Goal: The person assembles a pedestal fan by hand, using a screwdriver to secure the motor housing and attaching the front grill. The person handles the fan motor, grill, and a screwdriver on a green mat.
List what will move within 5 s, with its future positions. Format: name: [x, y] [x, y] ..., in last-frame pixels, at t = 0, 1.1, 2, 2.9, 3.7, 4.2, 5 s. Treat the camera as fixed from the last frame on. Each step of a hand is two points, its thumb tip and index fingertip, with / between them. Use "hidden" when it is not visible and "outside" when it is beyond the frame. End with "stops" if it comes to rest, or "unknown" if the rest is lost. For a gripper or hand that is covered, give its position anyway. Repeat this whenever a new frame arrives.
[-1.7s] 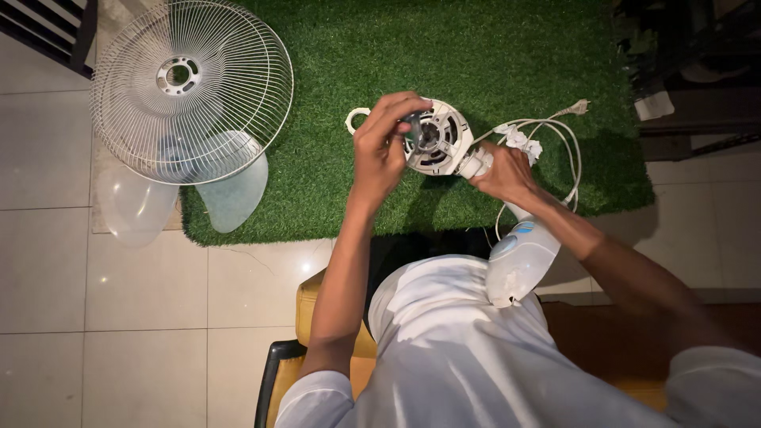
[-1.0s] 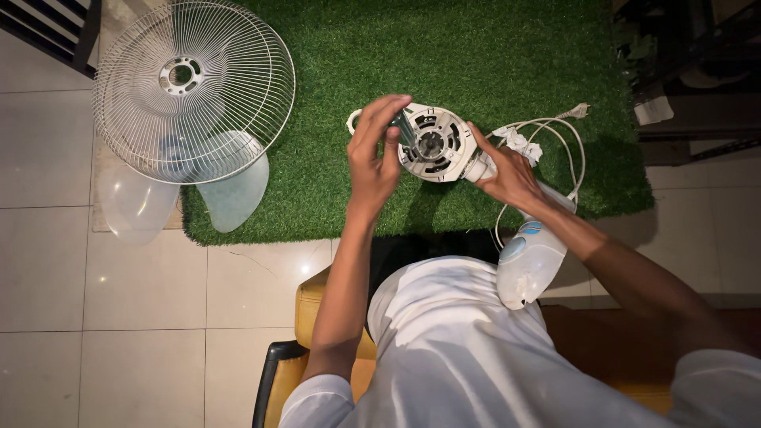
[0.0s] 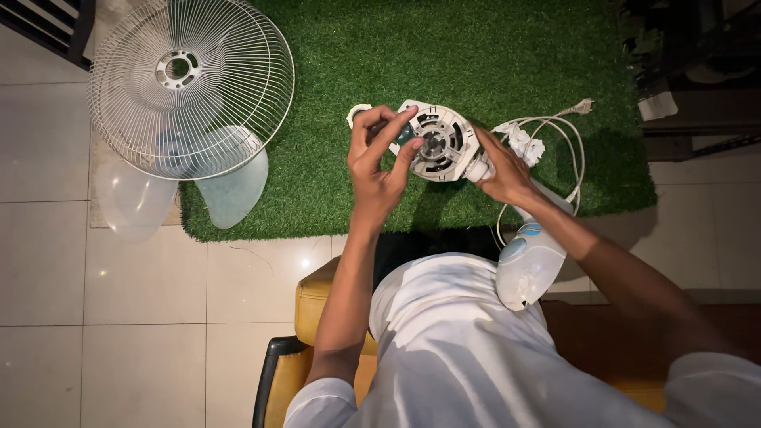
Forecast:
white fan motor with stand and cord: [441, 143] [442, 140] [441, 145] [437, 143] [433, 147] [431, 152] [431, 155]
green-handled screwdriver: [407, 136] [408, 154] [416, 166] [431, 174] [418, 167] [407, 153] [413, 154]
left hand: [423, 143]/[412, 111] [405, 185]/[423, 151] [415, 172]/[430, 160] [423, 179]/[446, 175] [448, 158]/[428, 186] [405, 162]/[416, 180] [420, 151]/[418, 196]

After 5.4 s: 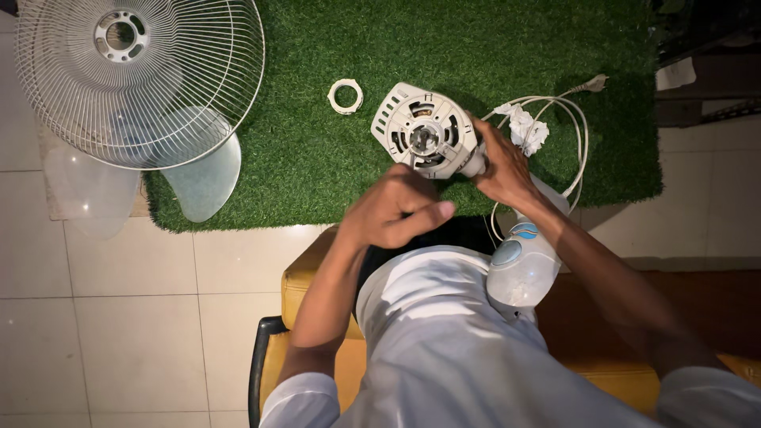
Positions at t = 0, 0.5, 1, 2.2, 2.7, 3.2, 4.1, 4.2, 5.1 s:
white fan motor with stand and cord: [430, 133] [429, 130] [425, 135] [433, 118] [432, 117] [432, 118] [448, 130] stops
green-handled screwdriver: [410, 169] [410, 169] [414, 184] [308, 158] [313, 150] stops
left hand: [442, 200]/[404, 219] [435, 170]/[419, 209] [473, 233]/[436, 243] [288, 125]/[263, 123] [277, 118]/[268, 123] [347, 87]/[345, 82] [449, 110]/[453, 107] [450, 110]/[454, 106] [443, 113]/[453, 109]
right hand: [469, 176]/[474, 116] [472, 178]/[472, 116] [480, 179]/[468, 118] [470, 163]/[476, 98] [473, 164]/[474, 94] [472, 163]/[474, 95] [475, 165]/[485, 102] stops

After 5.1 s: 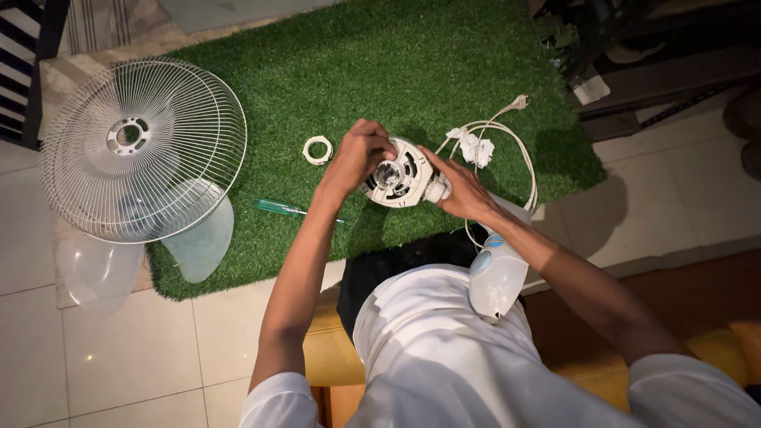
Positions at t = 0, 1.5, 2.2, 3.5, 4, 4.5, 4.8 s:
left hand: [388, 159]/[394, 153] [402, 161]/[399, 156] [400, 162]/[402, 159] [401, 159]/[404, 157] [400, 157]/[403, 154] stops

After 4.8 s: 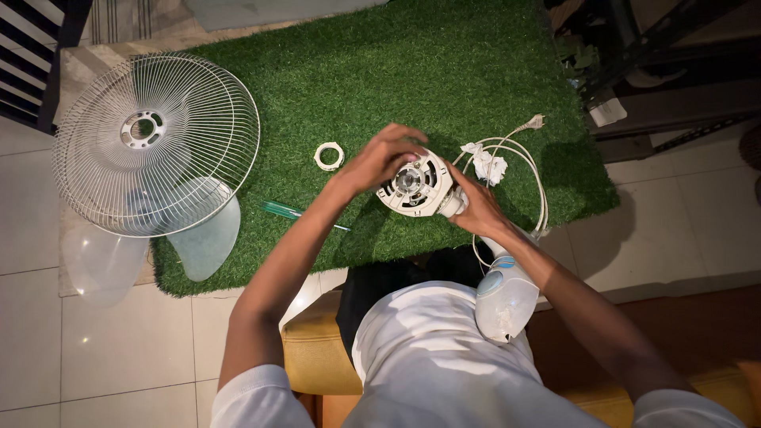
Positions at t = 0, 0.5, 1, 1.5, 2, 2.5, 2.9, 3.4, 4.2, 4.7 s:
white fan motor with stand and cord: [417, 183] [416, 182] [410, 184] [408, 186] [410, 189] [405, 187] stops
left hand: [418, 161]/[424, 158] [417, 166]/[417, 154] [418, 160]/[422, 141] [406, 168]/[400, 151] [411, 175]/[415, 158] [388, 182]/[388, 170] [379, 186]/[371, 176] [382, 183]/[377, 185] [375, 194]/[379, 189] [384, 186]/[376, 185]
right hand: [448, 221]/[448, 162] [448, 218]/[447, 160] [455, 220]/[446, 151] [457, 219]/[441, 157] [449, 218]/[439, 163] [447, 218]/[451, 188] stops

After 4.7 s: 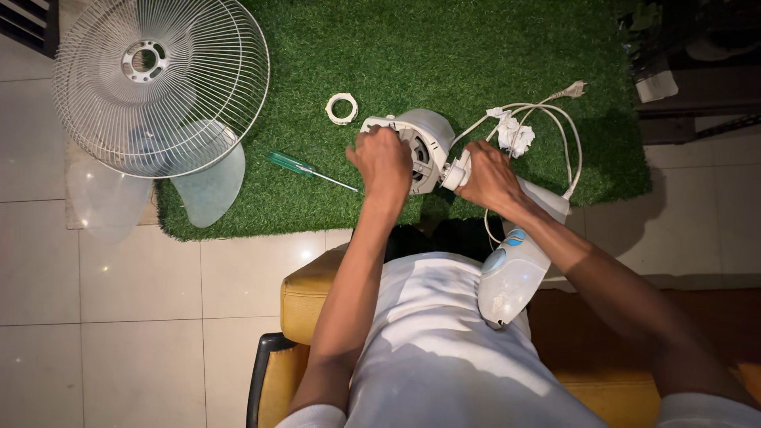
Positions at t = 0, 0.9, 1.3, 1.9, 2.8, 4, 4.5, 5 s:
green-handled screwdriver: [306, 170] [306, 170] [306, 170] [284, 173] [371, 122] [372, 128] [382, 137] [397, 125]
left hand: [402, 145]/[394, 143] [327, 164]/[327, 152] [290, 177]/[289, 168] [305, 176]/[305, 181] [398, 139]/[401, 130] [396, 142]/[401, 132] [406, 143]/[411, 132] [401, 135]/[417, 133]
right hand: [466, 190]/[471, 149] [455, 192]/[466, 151] [453, 197]/[465, 155] [451, 195]/[464, 169] [455, 200]/[467, 170] [454, 201]/[469, 166] [456, 198]/[469, 164] [456, 196]/[471, 157]

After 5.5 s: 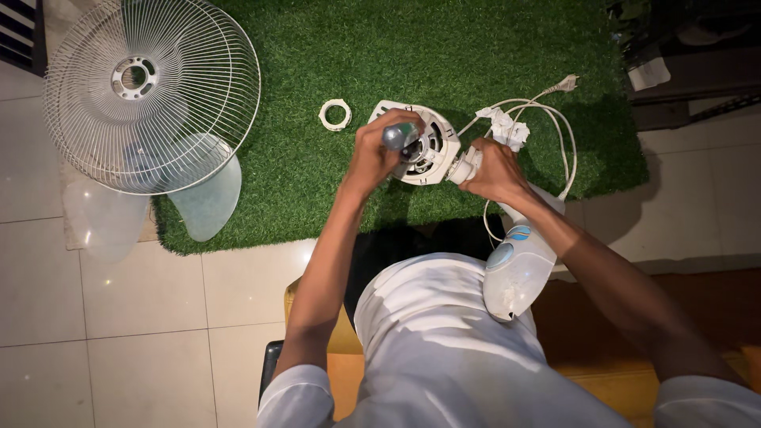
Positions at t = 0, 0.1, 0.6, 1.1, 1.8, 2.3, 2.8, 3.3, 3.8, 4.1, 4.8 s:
green-handled screwdriver: [401, 136] [405, 140] [405, 120] [377, 139] [401, 124] [420, 102] [390, 117] [392, 112] [377, 100] [397, 106] [424, 132]
left hand: [405, 136]/[424, 127] [414, 137]/[426, 126] [398, 133]/[422, 127] [407, 139]/[421, 135] [419, 134]/[425, 129] [410, 125]/[428, 116] [405, 133]/[416, 129] [408, 129]/[420, 123] [407, 119]/[414, 100] [409, 126]/[418, 116] [420, 123]/[431, 116]
right hand: [463, 187]/[476, 145] [463, 188]/[475, 144] [462, 188]/[475, 144] [464, 184]/[476, 149] [457, 187]/[460, 123] [458, 186]/[461, 124] [469, 184]/[464, 116] stops

